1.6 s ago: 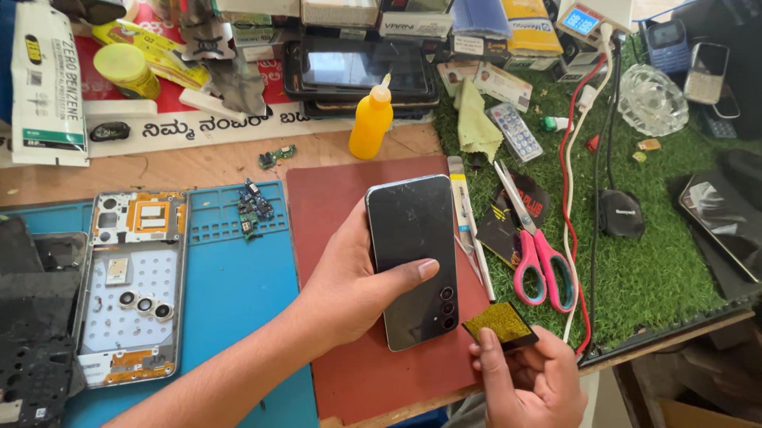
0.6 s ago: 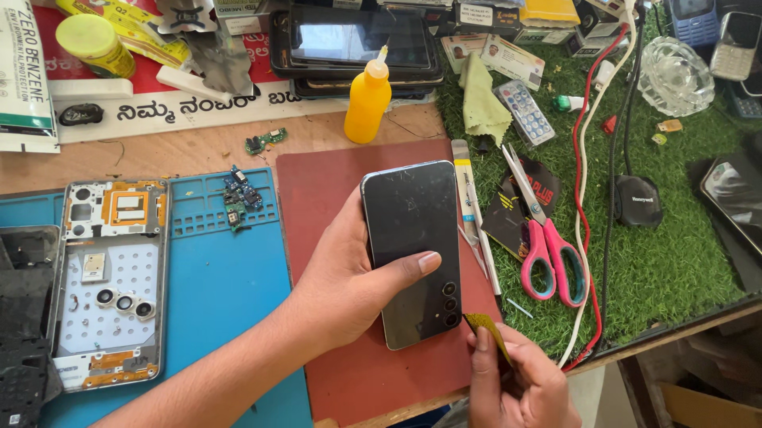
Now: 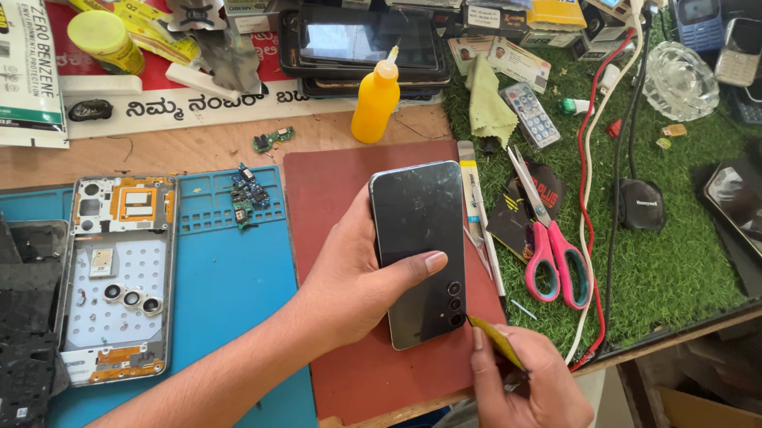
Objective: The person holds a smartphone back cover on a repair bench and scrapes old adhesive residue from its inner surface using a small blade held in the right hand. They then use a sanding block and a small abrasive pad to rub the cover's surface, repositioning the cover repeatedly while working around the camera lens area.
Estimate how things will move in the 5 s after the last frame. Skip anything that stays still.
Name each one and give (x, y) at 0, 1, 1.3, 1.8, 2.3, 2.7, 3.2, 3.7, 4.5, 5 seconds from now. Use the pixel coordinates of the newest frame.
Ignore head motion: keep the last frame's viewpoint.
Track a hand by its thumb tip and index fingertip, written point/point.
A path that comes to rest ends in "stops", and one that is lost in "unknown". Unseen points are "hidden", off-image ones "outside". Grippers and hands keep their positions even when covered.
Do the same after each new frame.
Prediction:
thin yellow and gray scraper card: (495, 341) (498, 354) (497, 355) (499, 347) (498, 346) (494, 355) (492, 359) (493, 356) (502, 346) (528, 348)
left hand: (438, 261)/(425, 198) (440, 259)/(426, 197) (438, 259)/(423, 196) (442, 259)/(427, 196) (440, 258)/(425, 193) (439, 258)/(424, 196) (440, 256)/(427, 193) (443, 257)/(429, 192) (440, 256)/(428, 193) (440, 259)/(407, 183)
right hand: (479, 337)/(498, 326) (474, 332)/(485, 319) (473, 331)/(485, 318) (474, 325)/(487, 318) (475, 328)/(488, 316) (471, 329)/(483, 321) (469, 332)/(482, 324) (469, 327)/(484, 320) (477, 324)/(490, 316) (493, 334)/(508, 318)

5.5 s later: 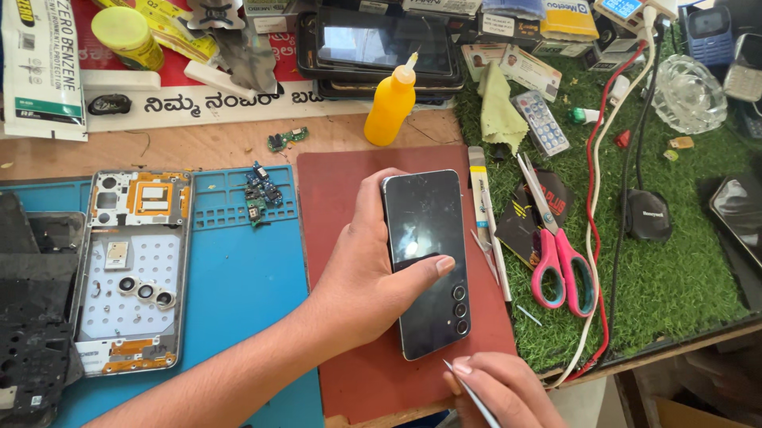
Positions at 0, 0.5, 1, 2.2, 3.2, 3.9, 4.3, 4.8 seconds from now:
dark smartphone with three camera lenses: (427, 264) (421, 264) (421, 262) (418, 260) (415, 284) (417, 304) (416, 312) (408, 308)
thin yellow and gray scraper card: (474, 397) (453, 395) (453, 393) (445, 393) (576, 417) (548, 367) (586, 383) (581, 388)
left hand: (444, 260)/(407, 178) (438, 255)/(396, 170) (437, 255)/(395, 169) (437, 256)/(397, 170) (421, 241)/(386, 203) (419, 265)/(383, 229) outside/(459, 316) (474, 387)/(448, 283)
right hand: (452, 375)/(464, 362) (451, 376)/(452, 368) (449, 375)/(451, 366) (437, 369)/(440, 365) (537, 419)/(544, 411) (537, 390)/(550, 357) (583, 386)/(555, 376) (534, 376)/(545, 360)

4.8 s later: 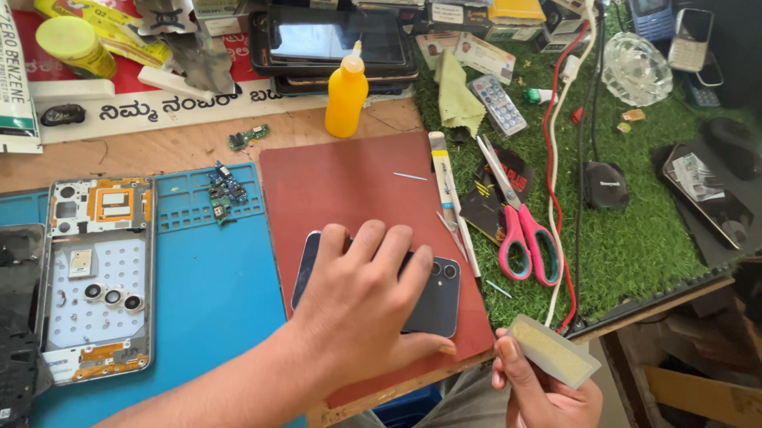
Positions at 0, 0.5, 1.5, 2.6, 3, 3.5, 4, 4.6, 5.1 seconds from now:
thin yellow and gray scraper card: (554, 352) (508, 360) (499, 331) (494, 337) (491, 336) (502, 329) (497, 333) (503, 333) (509, 306)
left hand: (446, 356)/(414, 260) (459, 342)/(471, 323) (429, 338)/(444, 245) (430, 337)/(435, 253) (427, 337)/(418, 275) (429, 337)/(420, 272) (428, 336)/(419, 273) (436, 306)/(431, 274) (449, 327)/(432, 263)
right hand: (510, 346)/(519, 330) (464, 356)/(471, 338) (475, 314)/(493, 301) (468, 314)/(479, 307) (470, 315)/(482, 309) (476, 313)/(490, 307) (471, 312)/(487, 305) (478, 314)/(492, 307) (486, 294)/(498, 285)

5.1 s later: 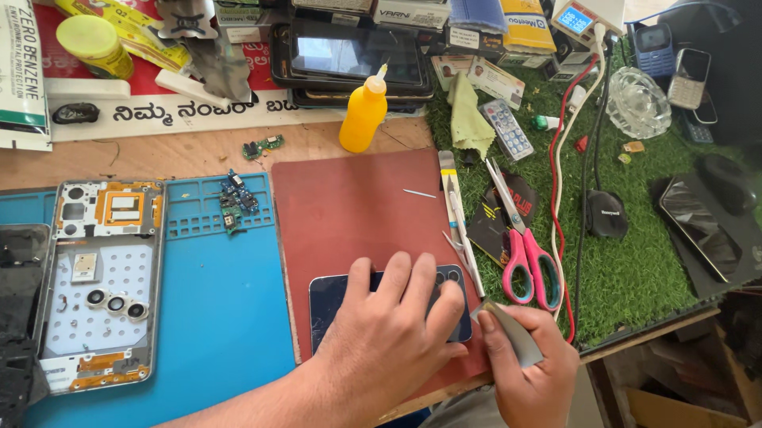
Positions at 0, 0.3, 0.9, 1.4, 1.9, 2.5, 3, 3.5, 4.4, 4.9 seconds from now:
thin yellow and gray scraper card: (511, 333) (513, 338) (508, 353) (501, 355) (498, 352) (512, 343) (514, 341) (513, 345) (510, 351) (512, 353)
left hand: (453, 353)/(440, 288) (448, 353)/(436, 297) stops
right hand: (488, 319)/(500, 310) (489, 325)/(502, 316) (483, 331)/(500, 323) (478, 332)/(493, 325) (477, 333)/(491, 324) (487, 326)/(499, 317) (488, 326)/(498, 317) (489, 330)/(500, 320) (486, 334)/(502, 322) (489, 340)/(503, 324)

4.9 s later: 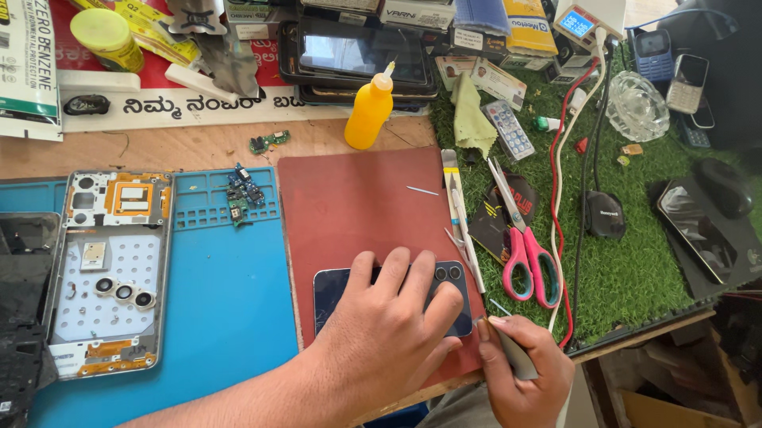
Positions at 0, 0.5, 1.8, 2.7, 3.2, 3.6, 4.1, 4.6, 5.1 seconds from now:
thin yellow and gray scraper card: (511, 350) (501, 357) (513, 333) (505, 334) (505, 333) (508, 330) (509, 330) (502, 335) (534, 318)
left hand: (449, 348)/(435, 297) (446, 348)/(432, 300) (446, 347)/(433, 301) (446, 346)/(430, 302) (446, 345)/(430, 301) (445, 345)/(433, 301) (439, 331)/(429, 300) (440, 330)/(430, 299) (446, 347)/(433, 301)
right hand: (488, 337)/(502, 321) (476, 332)/(494, 328) (488, 318)/(502, 311) (483, 313)/(499, 308) (483, 311)/(499, 308) (482, 309)/(496, 304) (482, 308)/(498, 305) (482, 313)/(494, 305) (530, 310)/(526, 299)

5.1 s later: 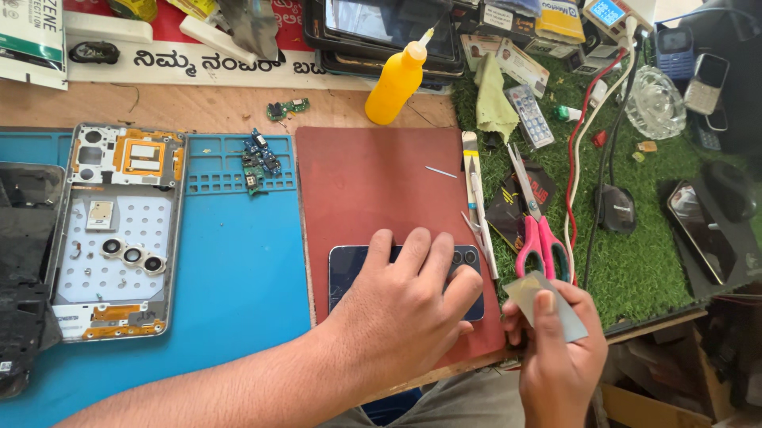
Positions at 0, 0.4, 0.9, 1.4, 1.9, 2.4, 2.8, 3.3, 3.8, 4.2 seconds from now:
thin yellow and gray scraper card: (545, 307) (544, 312) (516, 295) (528, 291) (518, 294) (507, 300) (517, 298) (513, 301) (507, 305) (531, 294)
left hand: (460, 331)/(451, 284) (458, 329)/(456, 279) (461, 309)/(460, 301) (456, 333)/(458, 248) (453, 327)/(460, 259) stops
right hand: (543, 299)/(538, 288) (552, 307)/(557, 289) (516, 300)/(531, 285) (506, 286)/(506, 280) (496, 289)/(499, 279) (487, 294)/(497, 281) (493, 294)/(498, 282) (491, 296)/(498, 284) (485, 300)/(494, 288) (502, 290)/(500, 290)

